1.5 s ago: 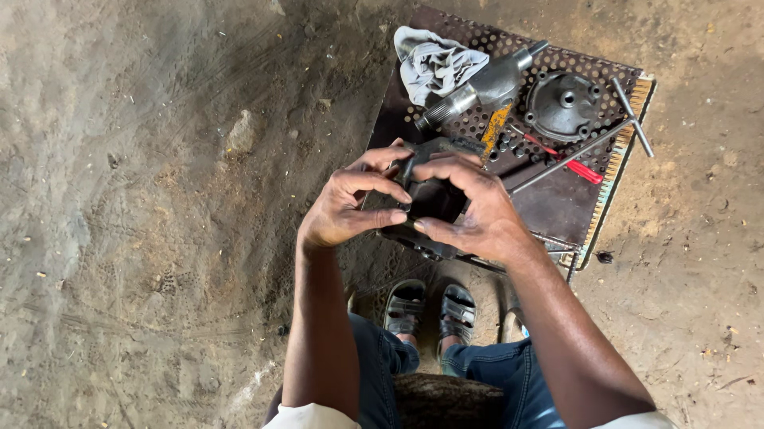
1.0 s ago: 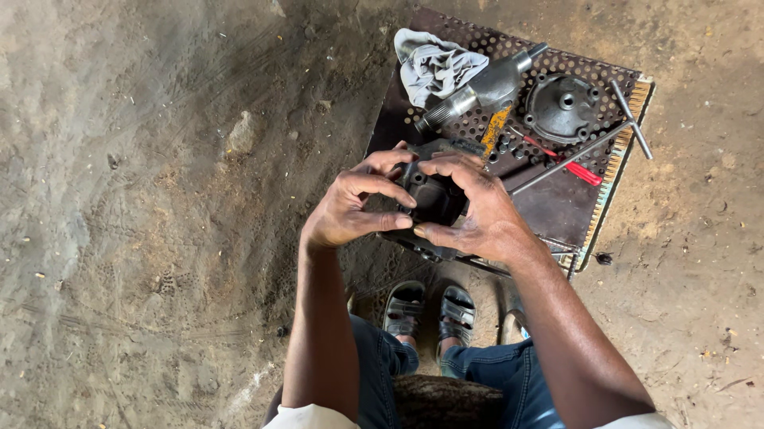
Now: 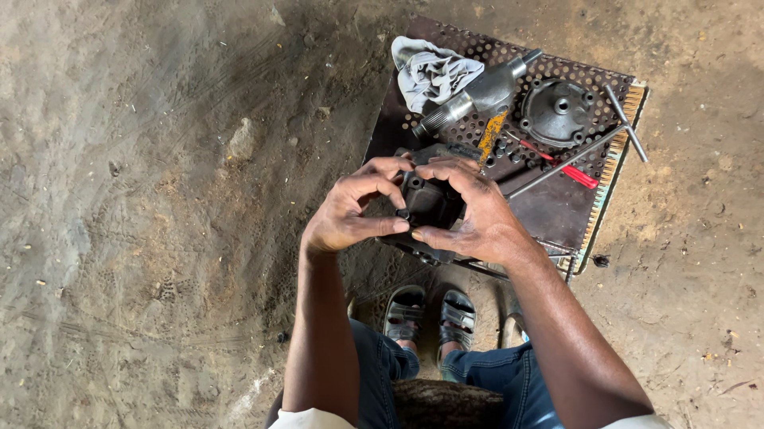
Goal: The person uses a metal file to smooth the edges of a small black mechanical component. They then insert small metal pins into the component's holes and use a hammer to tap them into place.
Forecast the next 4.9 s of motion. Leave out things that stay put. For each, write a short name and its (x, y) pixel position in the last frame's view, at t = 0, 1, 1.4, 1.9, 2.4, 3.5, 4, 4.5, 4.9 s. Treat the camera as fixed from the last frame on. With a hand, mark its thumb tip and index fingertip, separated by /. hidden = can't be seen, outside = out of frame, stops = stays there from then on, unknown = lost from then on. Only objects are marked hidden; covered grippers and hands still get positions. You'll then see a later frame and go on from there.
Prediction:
left hand: (405, 229)/(402, 207) (399, 224)/(407, 205) (401, 233)/(402, 205) (399, 229)/(403, 208) (403, 228)/(405, 207) (395, 219)/(405, 204) (393, 219)/(402, 206) (400, 227)/(401, 208) (390, 217)/(397, 204)

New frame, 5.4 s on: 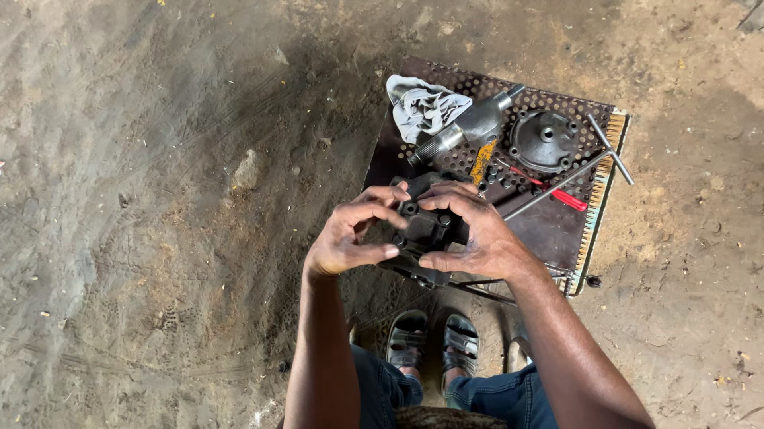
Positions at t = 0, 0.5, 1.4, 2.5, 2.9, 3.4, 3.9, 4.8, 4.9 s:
right hand: (422, 266)/(423, 206) (421, 265)/(423, 207) (416, 267)/(416, 204) (421, 264)/(421, 205) (420, 265)/(421, 205) (420, 265)/(421, 206) (420, 265)/(420, 205) (430, 251)/(430, 201) (460, 210)/(464, 183)

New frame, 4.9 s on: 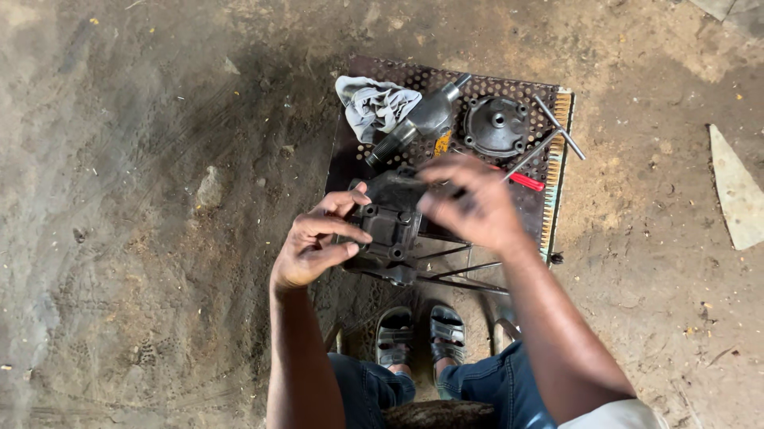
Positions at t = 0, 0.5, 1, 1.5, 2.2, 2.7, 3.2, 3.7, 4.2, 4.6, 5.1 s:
small dark bolt: hidden hidden hidden hidden hidden hidden hidden hidden hidden (421, 180) (376, 204)
left hand: (355, 252)/(363, 239) (343, 250)/(335, 223) (551, 382)/(555, 357) (466, 355)/(470, 333) outside (469, 353)/(447, 333) outside outside (368, 270)/(377, 261) (296, 211)/(307, 204) (369, 210)/(372, 202)
right hand: (424, 207)/(425, 180) (483, 191)/(494, 180) (489, 180)/(498, 173) (491, 175)/(499, 170) (497, 167)/(505, 158) (491, 159)/(504, 153) (485, 160)/(497, 151) (485, 161)/(496, 152) (487, 157)/(495, 148) (425, 188)/(427, 179) (388, 208)/(381, 195)

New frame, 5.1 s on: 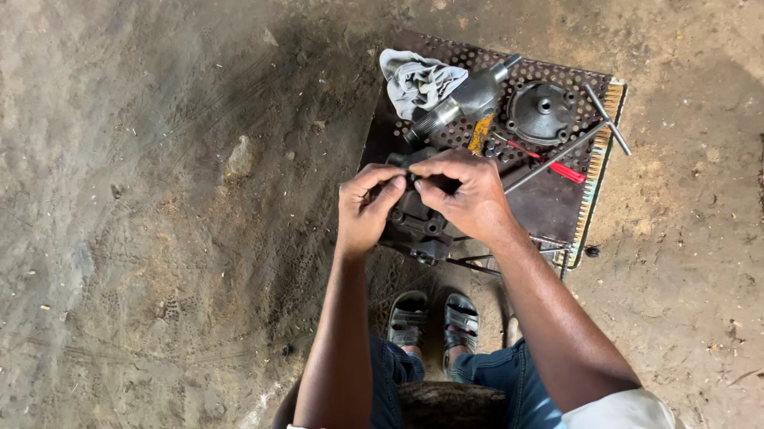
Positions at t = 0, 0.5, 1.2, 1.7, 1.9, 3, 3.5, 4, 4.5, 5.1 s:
right hand: (422, 182)/(416, 167) (427, 178)/(418, 163) (421, 186)/(412, 170) (420, 188)/(409, 167) (415, 186)/(406, 167) (405, 192)/(404, 170) (408, 193)/(419, 180) (410, 189)/(413, 174) (416, 187)/(415, 174) (423, 185)/(418, 174)

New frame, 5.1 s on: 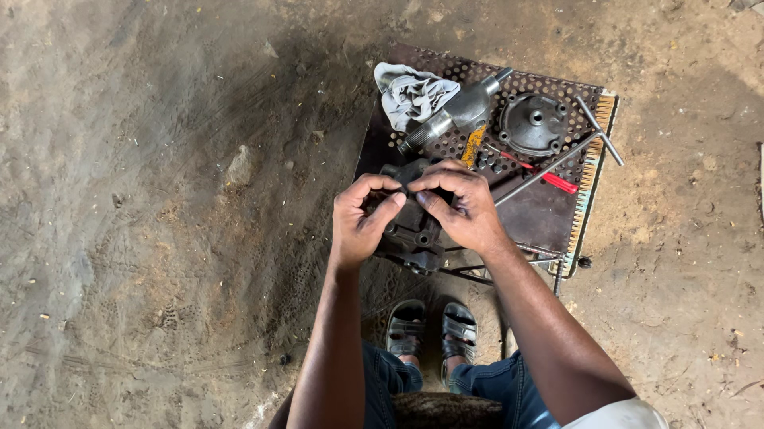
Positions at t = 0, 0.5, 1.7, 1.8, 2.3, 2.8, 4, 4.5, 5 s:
right hand: (420, 196)/(415, 186) (431, 191)/(424, 181) (431, 207)/(436, 199) stops

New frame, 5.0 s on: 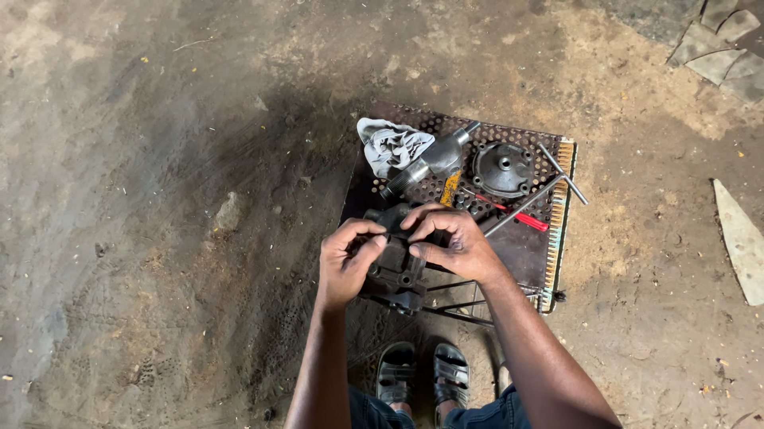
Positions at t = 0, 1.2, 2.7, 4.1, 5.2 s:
right hand: (411, 251)/(417, 244) (412, 250)/(418, 245) (412, 249)/(418, 244) (413, 251)/(418, 245) (503, 211)/(510, 206)

